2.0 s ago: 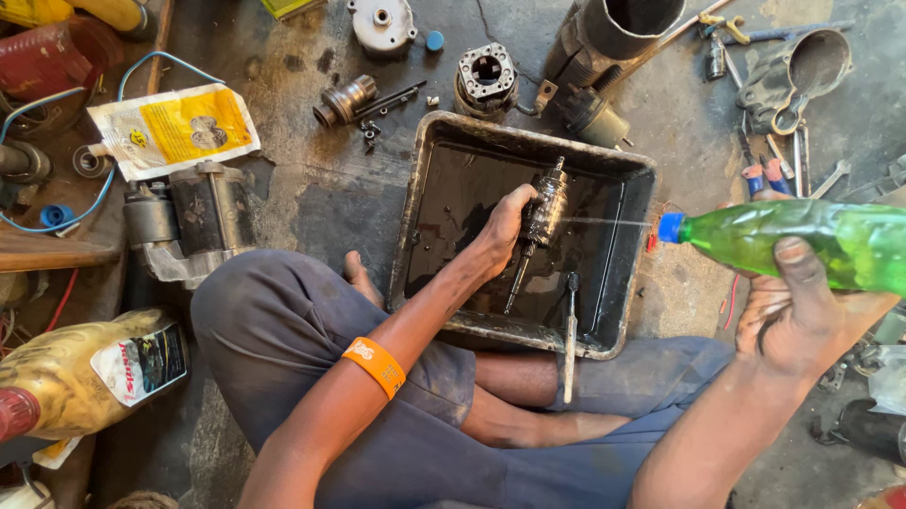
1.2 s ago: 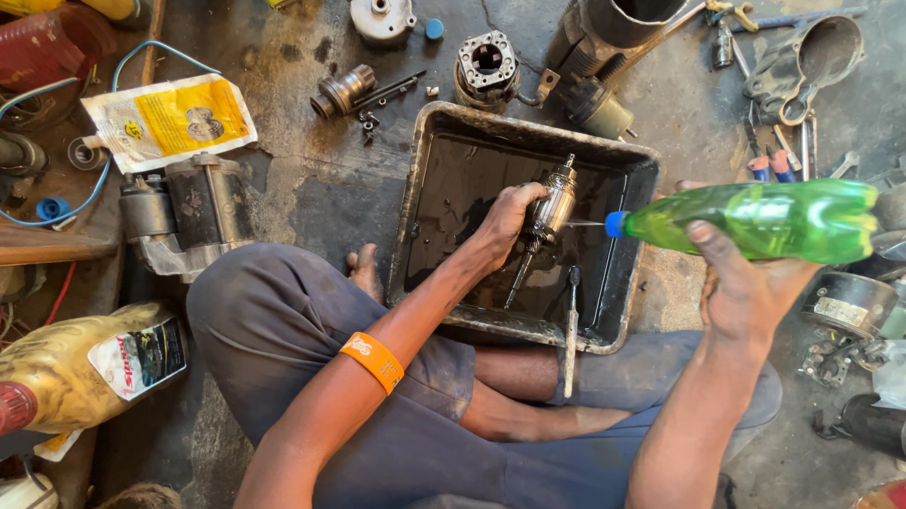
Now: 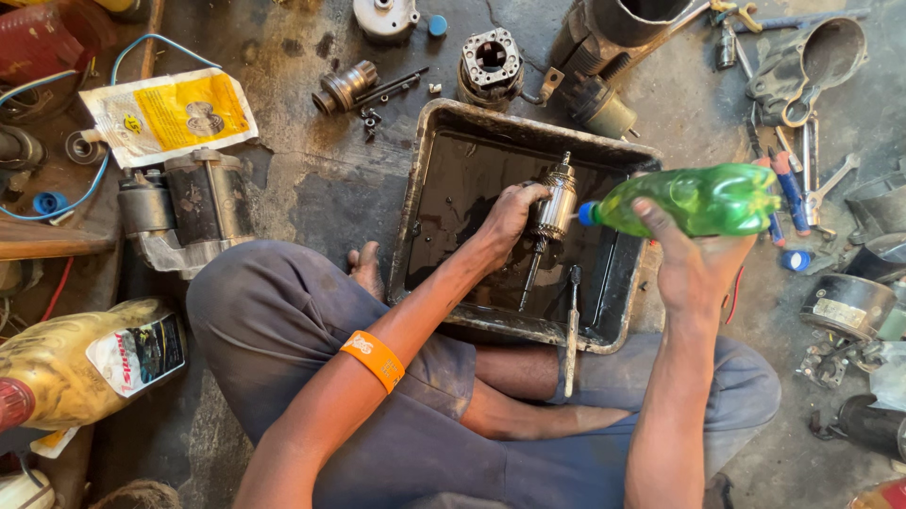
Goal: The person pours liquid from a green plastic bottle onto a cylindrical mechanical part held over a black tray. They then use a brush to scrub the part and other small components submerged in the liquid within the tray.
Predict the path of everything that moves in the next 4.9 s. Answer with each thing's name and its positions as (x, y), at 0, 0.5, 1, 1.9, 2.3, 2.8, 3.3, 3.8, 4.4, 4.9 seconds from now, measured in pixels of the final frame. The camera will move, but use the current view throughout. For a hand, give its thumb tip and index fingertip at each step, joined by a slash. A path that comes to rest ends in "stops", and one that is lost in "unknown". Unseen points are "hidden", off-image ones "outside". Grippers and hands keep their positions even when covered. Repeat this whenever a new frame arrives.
green plastic bottle with blue cap: (687, 201) (699, 197) (695, 198) (667, 200) (653, 203) (651, 208) (655, 209) (681, 208) (674, 212) (708, 203)
right hand: (642, 204)/(724, 160) (655, 202)/(777, 157) (652, 195)/(739, 159) (628, 208)/(672, 176) (611, 214)/(640, 184) (608, 216)/(644, 185) (612, 215)/(644, 187) (636, 215)/(694, 179) (632, 216)/(669, 182) (668, 205)/(765, 169)

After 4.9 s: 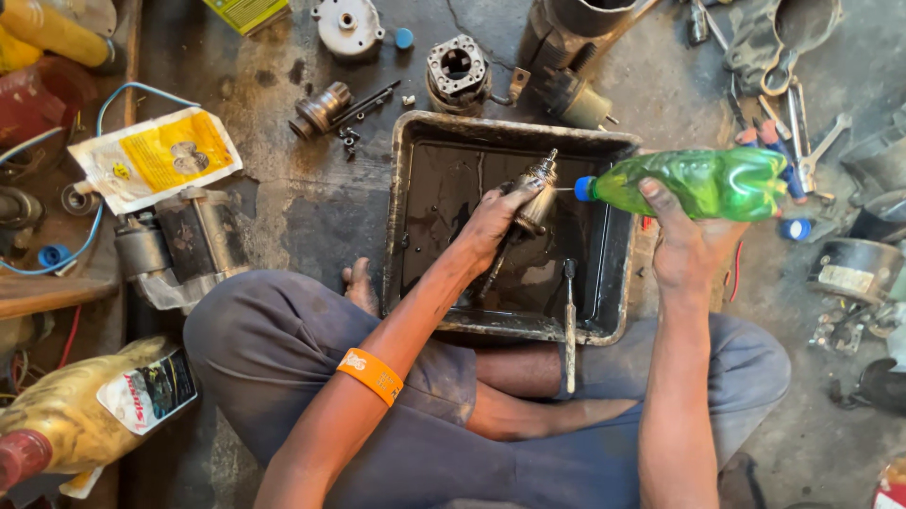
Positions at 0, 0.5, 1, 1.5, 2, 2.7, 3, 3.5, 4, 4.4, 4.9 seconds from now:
green plastic bottle with blue cap: (688, 184) (681, 188) (686, 187) (678, 191) (692, 194) (691, 196) (686, 194) (688, 193) (669, 205) (684, 208) (719, 207)
cylindrical metal armature with shaft: (534, 198) (528, 201) (532, 201) (536, 203) (541, 200) (553, 209) (547, 206) (556, 214) (559, 213) (553, 208) (543, 214)
left hand: (531, 186)/(533, 200) (515, 178)/(540, 190) (515, 179)/(542, 191) (523, 187)/(543, 200) (553, 216)/(524, 180) (541, 197)/(551, 202) (552, 205)/(540, 194) (541, 199)/(556, 202) (546, 208)/(555, 209) (537, 196)/(546, 210) (548, 214)/(541, 204)
right hand: (647, 190)/(743, 143) (637, 192)/(726, 142) (643, 191)/(737, 143) (636, 198)/(682, 165) (635, 196)/(728, 147) (640, 205)/(740, 145) (633, 199)/(713, 147) (639, 205)/(739, 151) (620, 214)/(657, 179) (631, 221)/(666, 187) (662, 210)/(745, 144)

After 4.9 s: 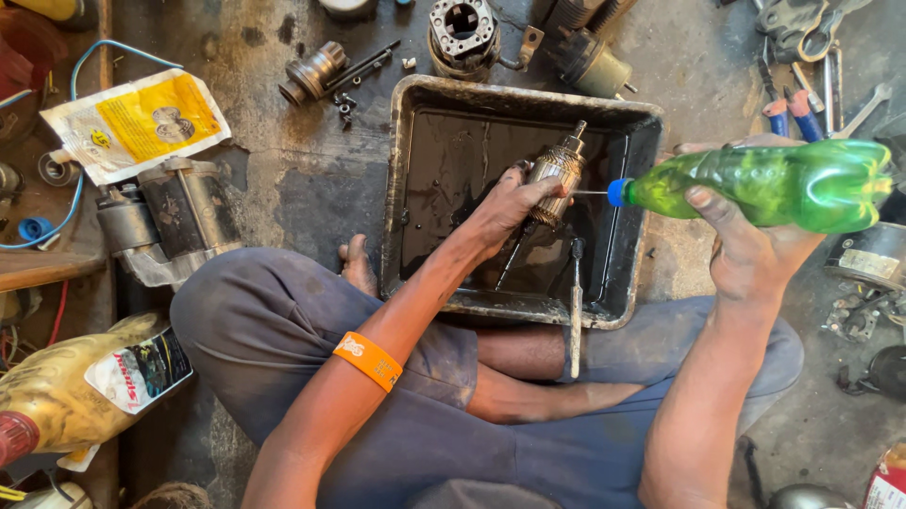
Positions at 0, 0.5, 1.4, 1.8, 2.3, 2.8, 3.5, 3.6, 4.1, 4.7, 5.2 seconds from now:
green plastic bottle with blue cap: (757, 187) (775, 186) (736, 174) (715, 139) (721, 169) (718, 169) (763, 179) (752, 179) (747, 177) (724, 174) (743, 173)
cylindrical metal armature with shaft: (555, 185) (554, 185) (558, 191) (563, 184) (555, 183) (556, 182) (555, 189) (556, 190) (553, 197) (551, 206) (547, 207)
left hand: (560, 186)/(552, 175) (572, 217)/(544, 169) (536, 216)/(558, 157) (535, 204)/(559, 153) (529, 202)/(565, 158) (536, 202)/(568, 161) (561, 217)/(546, 161) (565, 220)/(547, 170) (565, 208)/(544, 183) (549, 192)/(562, 208) (542, 184)/(565, 203)
right hand: (693, 188)/(795, 114) (709, 180)/(780, 141) (676, 176)/(784, 111) (727, 133)/(704, 112) (660, 162)/(732, 118) (664, 164)/(760, 117) (708, 171)/(814, 112) (695, 176)/(807, 109) (685, 177)/(730, 143) (666, 180)/(699, 148) (684, 175)/(721, 141)

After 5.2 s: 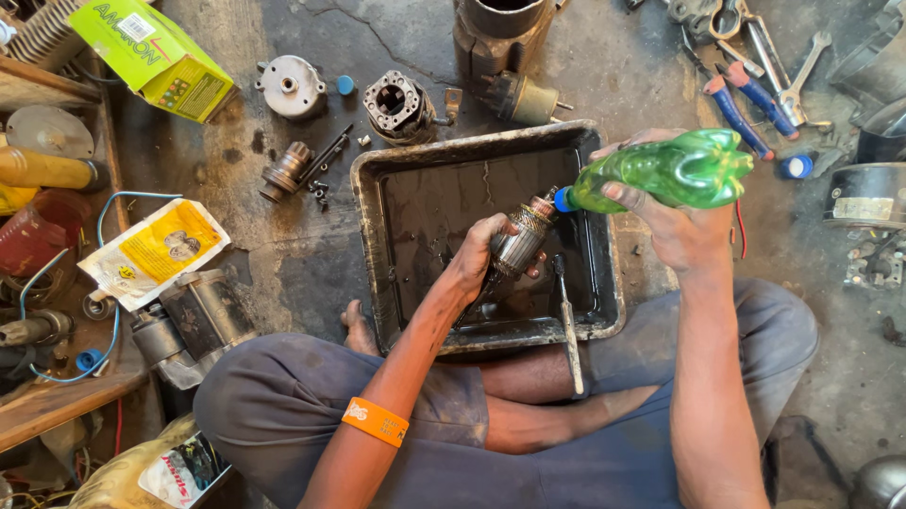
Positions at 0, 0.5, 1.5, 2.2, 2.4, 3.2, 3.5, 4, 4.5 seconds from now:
green plastic bottle with blue cap: (660, 174) (656, 174) (646, 189) (639, 183) (632, 192) stops
left hand: (507, 220)/(537, 230) (529, 228)/(521, 233) (511, 206)/(530, 230) (518, 211)/(525, 231) (517, 214)/(525, 235) (523, 219)/(523, 242) (520, 215)/(520, 229) (512, 210)/(518, 232) (498, 200)/(533, 232)
right hand: (608, 188)/(631, 151) (602, 190)/(625, 157) (601, 214)/(620, 170) (589, 208)/(607, 162) (582, 218)/(595, 173) (583, 216)/(599, 171) (584, 216)/(597, 172) (592, 219)/(603, 177) (580, 220)/(596, 174)

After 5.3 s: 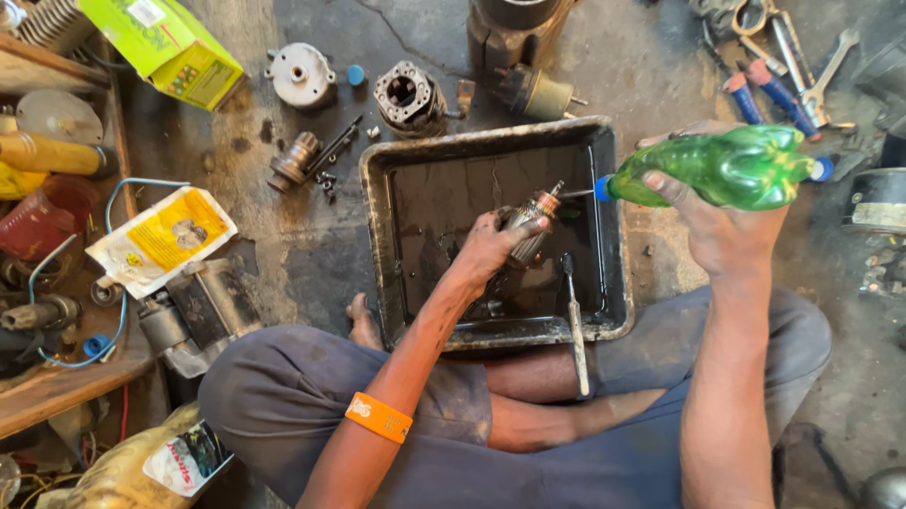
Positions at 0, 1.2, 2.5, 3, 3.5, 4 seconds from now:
green plastic bottle with blue cap: (705, 168) (750, 135) (758, 187) (739, 185) (741, 184) (724, 186)
cylindrical metal armature with shaft: (528, 230) (528, 206) (531, 218) stops
left hand: (543, 222)/(537, 229) (525, 238)/(521, 188) (541, 241)/(532, 189) (543, 241)/(534, 187) (529, 238)/(539, 185) (522, 234)/(540, 189)
right hand: (649, 177)/(685, 144) (783, 134)/(768, 98) (704, 187)/(816, 123) (683, 180)/(790, 109) (678, 181)/(776, 111) (663, 186)/(754, 124)

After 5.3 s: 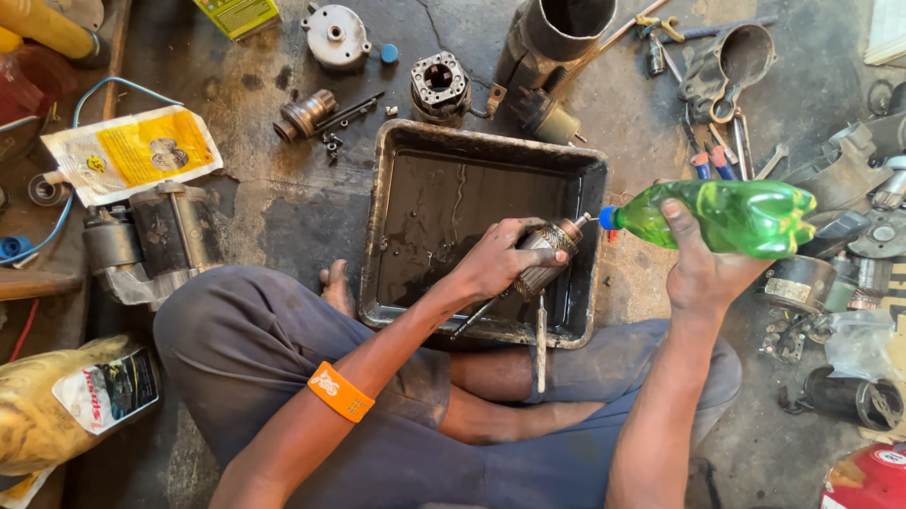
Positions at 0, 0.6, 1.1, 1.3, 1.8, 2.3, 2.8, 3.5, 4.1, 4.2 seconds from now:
green plastic bottle with blue cap: (712, 218) (703, 216) (718, 221) (704, 234) (699, 248) (780, 297) (763, 372) (735, 428) (701, 352) (700, 342)
cylindrical metal armature with shaft: (542, 260) (544, 259) (536, 230) (527, 224) (528, 230) (537, 222) (541, 236) (534, 218) (526, 211) (525, 209)
left hand: (566, 258)/(561, 243) (564, 254)/(556, 246) (548, 229)/(540, 221) (539, 220)/(538, 213) (536, 204)/(542, 221) (553, 213)/(546, 221) (552, 204)/(552, 229) (568, 219)/(542, 221) (568, 229)/(513, 194) (567, 228)/(512, 189)
right hand: (672, 201)/(753, 175) (663, 202)/(734, 172) (674, 208)/(755, 170) (657, 217)/(755, 143) (658, 239)/(742, 180) (741, 276)/(773, 253) (813, 379)/(770, 343) (699, 398)/(801, 400) (666, 325)/(719, 321) (665, 322)/(726, 312)

